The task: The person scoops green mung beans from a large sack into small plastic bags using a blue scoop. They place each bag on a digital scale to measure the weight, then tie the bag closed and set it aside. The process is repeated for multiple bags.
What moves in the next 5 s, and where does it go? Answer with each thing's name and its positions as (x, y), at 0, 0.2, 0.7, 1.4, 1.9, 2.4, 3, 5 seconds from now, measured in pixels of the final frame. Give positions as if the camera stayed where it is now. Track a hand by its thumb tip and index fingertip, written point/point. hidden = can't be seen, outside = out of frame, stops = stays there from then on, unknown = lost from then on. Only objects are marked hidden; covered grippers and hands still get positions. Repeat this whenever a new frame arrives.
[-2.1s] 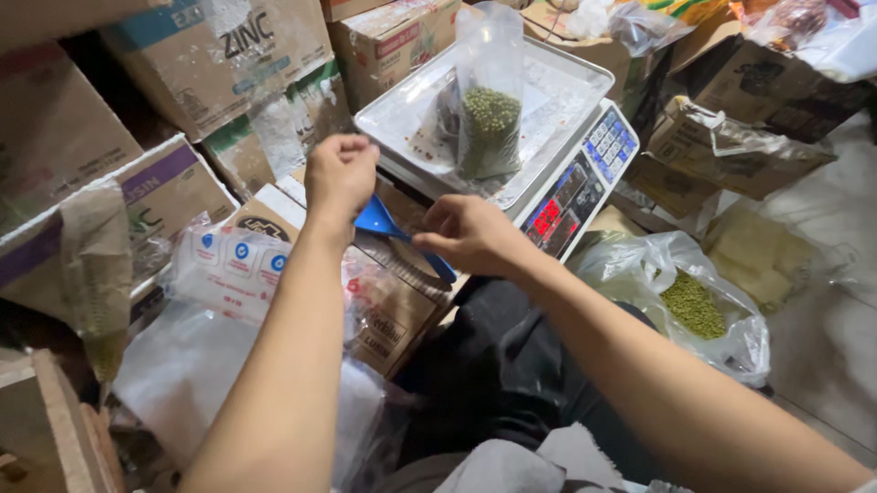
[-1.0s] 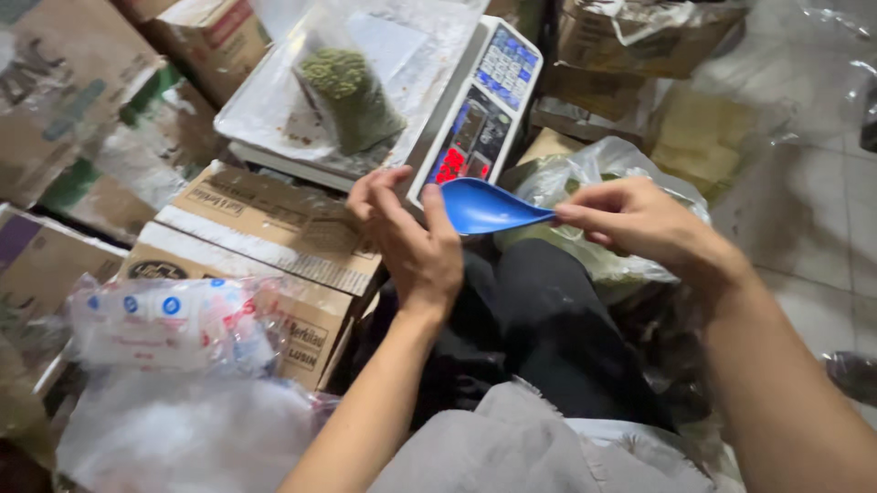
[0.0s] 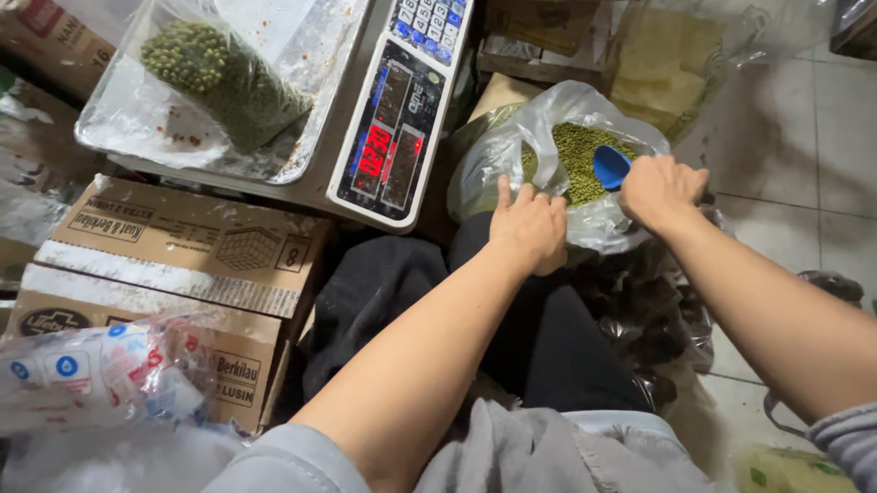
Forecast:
blue plastic scoop: (612, 167) (600, 187) (592, 206) (589, 217) (587, 194) (604, 159) (519, 109) hidden
left hand: (556, 221)/(554, 208) (558, 244)/(558, 197) (565, 235)/(577, 232) (566, 234)/(576, 219) (559, 241)/(573, 209) (553, 226)/(570, 202) (438, 177)/(450, 144) outside
right hand: (635, 190)/(639, 186) (623, 209)/(631, 202) (609, 218)/(616, 211) (606, 220)/(606, 226) (628, 204)/(625, 212) (667, 166)/(663, 174) (603, 102)/(601, 115) unknown

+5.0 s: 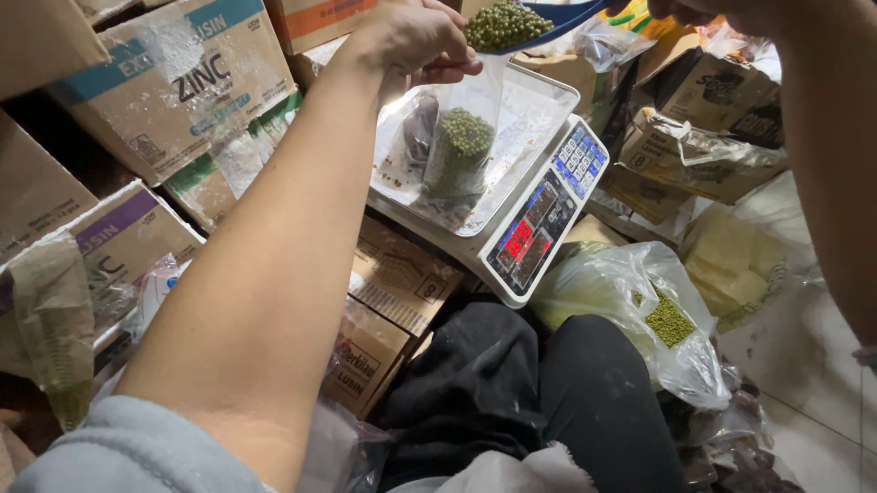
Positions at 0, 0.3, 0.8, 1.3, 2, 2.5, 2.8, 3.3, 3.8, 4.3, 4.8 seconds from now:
blue plastic scoop: hidden hidden (528, 39) (534, 61) (550, 68) (562, 108) (610, 163) (711, 286) (693, 332) (717, 301) (519, 271)
small clear bag of mung beans: (462, 137) (462, 137) (459, 140) (453, 140) (456, 148) (454, 124) (455, 126) (451, 123) (452, 121) (446, 125) (457, 142)
left hand: (467, 52)/(466, 33) (475, 53)/(474, 31) (463, 59)/(467, 54) (447, 48)/(449, 39) (456, 22)/(452, 38) (476, 105)/(419, 74) (489, 139)/(428, 101) (478, 141)/(426, 104) (476, 141)/(427, 103) (476, 135)/(422, 96) (472, 123)/(436, 99)

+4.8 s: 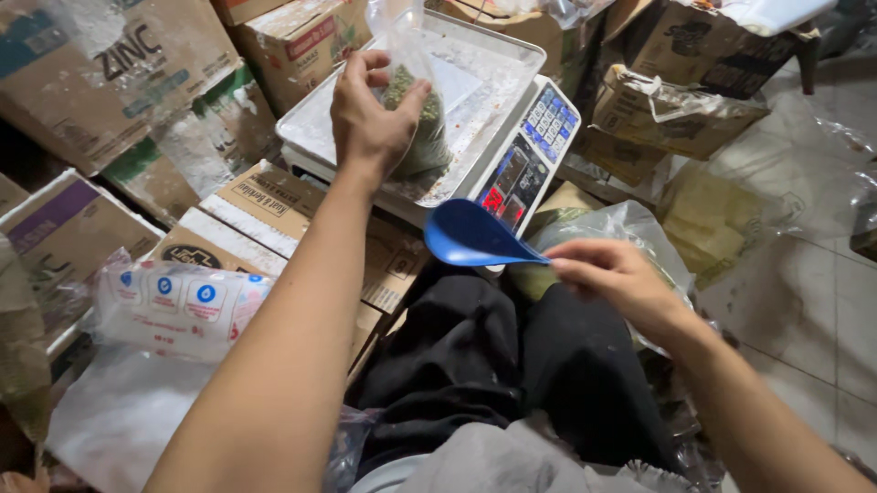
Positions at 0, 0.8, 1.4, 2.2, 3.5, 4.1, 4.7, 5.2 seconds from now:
blue plastic scoop: (480, 238) (353, 244) (332, 236) stops
small clear bag of mung beans: (414, 107) (405, 111) (443, 178) (455, 246) (472, 243) (475, 279) (503, 274) (494, 280)
left hand: (424, 84)/(385, 59) outside/(363, 8) (451, 49)/(436, 61) (441, 187)/(443, 193) (488, 234)/(485, 235) (498, 266)/(503, 256) (523, 227)/(531, 244) (516, 221)/(532, 239)
right hand: (559, 267)/(545, 265) (372, 265)/(359, 234) (466, 60)/(501, 33) (497, 270)/(491, 173) (487, 219)/(469, 244) (485, 264)/(467, 291) (528, 139)/(512, 143) (536, 222)/(523, 223)

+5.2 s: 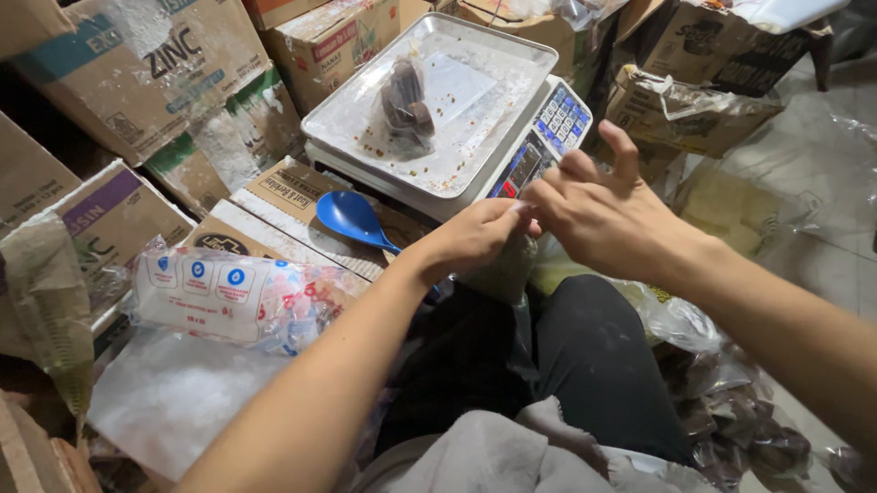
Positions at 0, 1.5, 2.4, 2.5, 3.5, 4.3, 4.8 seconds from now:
small clear bag of mung beans: (507, 264) (501, 246) (495, 302) (496, 306) (486, 297) (480, 292) (487, 301)
left hand: (529, 208)/(545, 227) (507, 166)/(497, 170) (507, 214)/(498, 212) (507, 219)/(496, 221) (473, 221)/(456, 200) (487, 236)/(484, 234) (494, 230)/(487, 217)
right hand: (548, 206)/(535, 208) (513, 196)/(515, 198) (516, 200)/(507, 212) (513, 206)/(503, 222) (491, 237)/(493, 236) (496, 255)/(494, 232) (490, 240)/(497, 237)

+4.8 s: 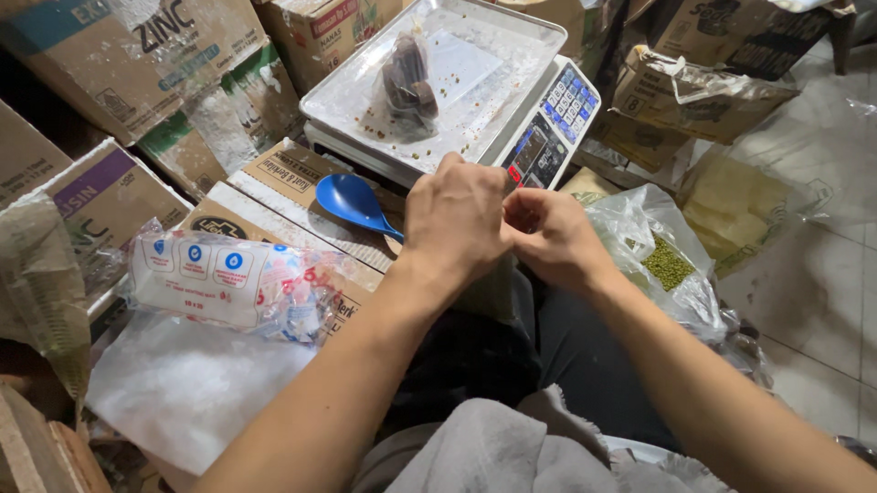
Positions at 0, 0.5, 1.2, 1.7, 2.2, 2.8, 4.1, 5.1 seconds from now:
small clear bag of mung beans: (489, 288) (472, 274) (471, 269) (517, 264) (680, 278) (851, 386) hidden outside
left hand: (498, 215)/(491, 202) (479, 208)/(485, 170) (475, 201)/(479, 201) (502, 205)/(511, 209) (618, 202)/(619, 214) (788, 306)/(775, 313) outside (842, 444)/(852, 433)
right hand: (493, 226)/(500, 223) (490, 202)/(487, 203) (488, 175)/(482, 197) (528, 165)/(526, 198) (658, 220)/(650, 207) (785, 396)/(754, 360) outside outside

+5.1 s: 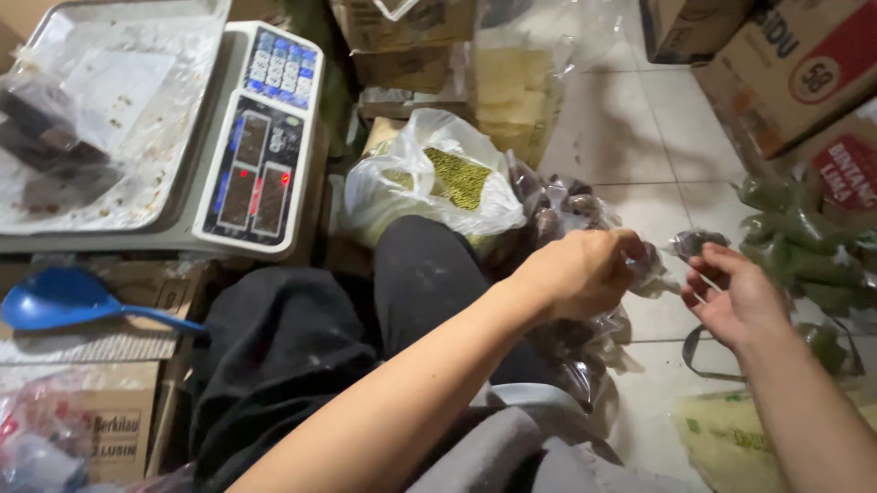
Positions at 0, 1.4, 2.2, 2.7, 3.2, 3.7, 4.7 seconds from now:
left hand: (632, 273)/(640, 257) (112, 224)/(118, 213) (136, 220)/(142, 209) (126, 222)/(122, 210) (96, 228)/(99, 214) (82, 239)/(83, 226) (113, 217)/(103, 205)
right hand: (708, 253)/(712, 251) (167, 186)/(157, 170) (185, 188)/(176, 188) (174, 174)/(178, 174) (166, 192)/(174, 177) (146, 211)/(145, 208) (122, 217)/(136, 205)

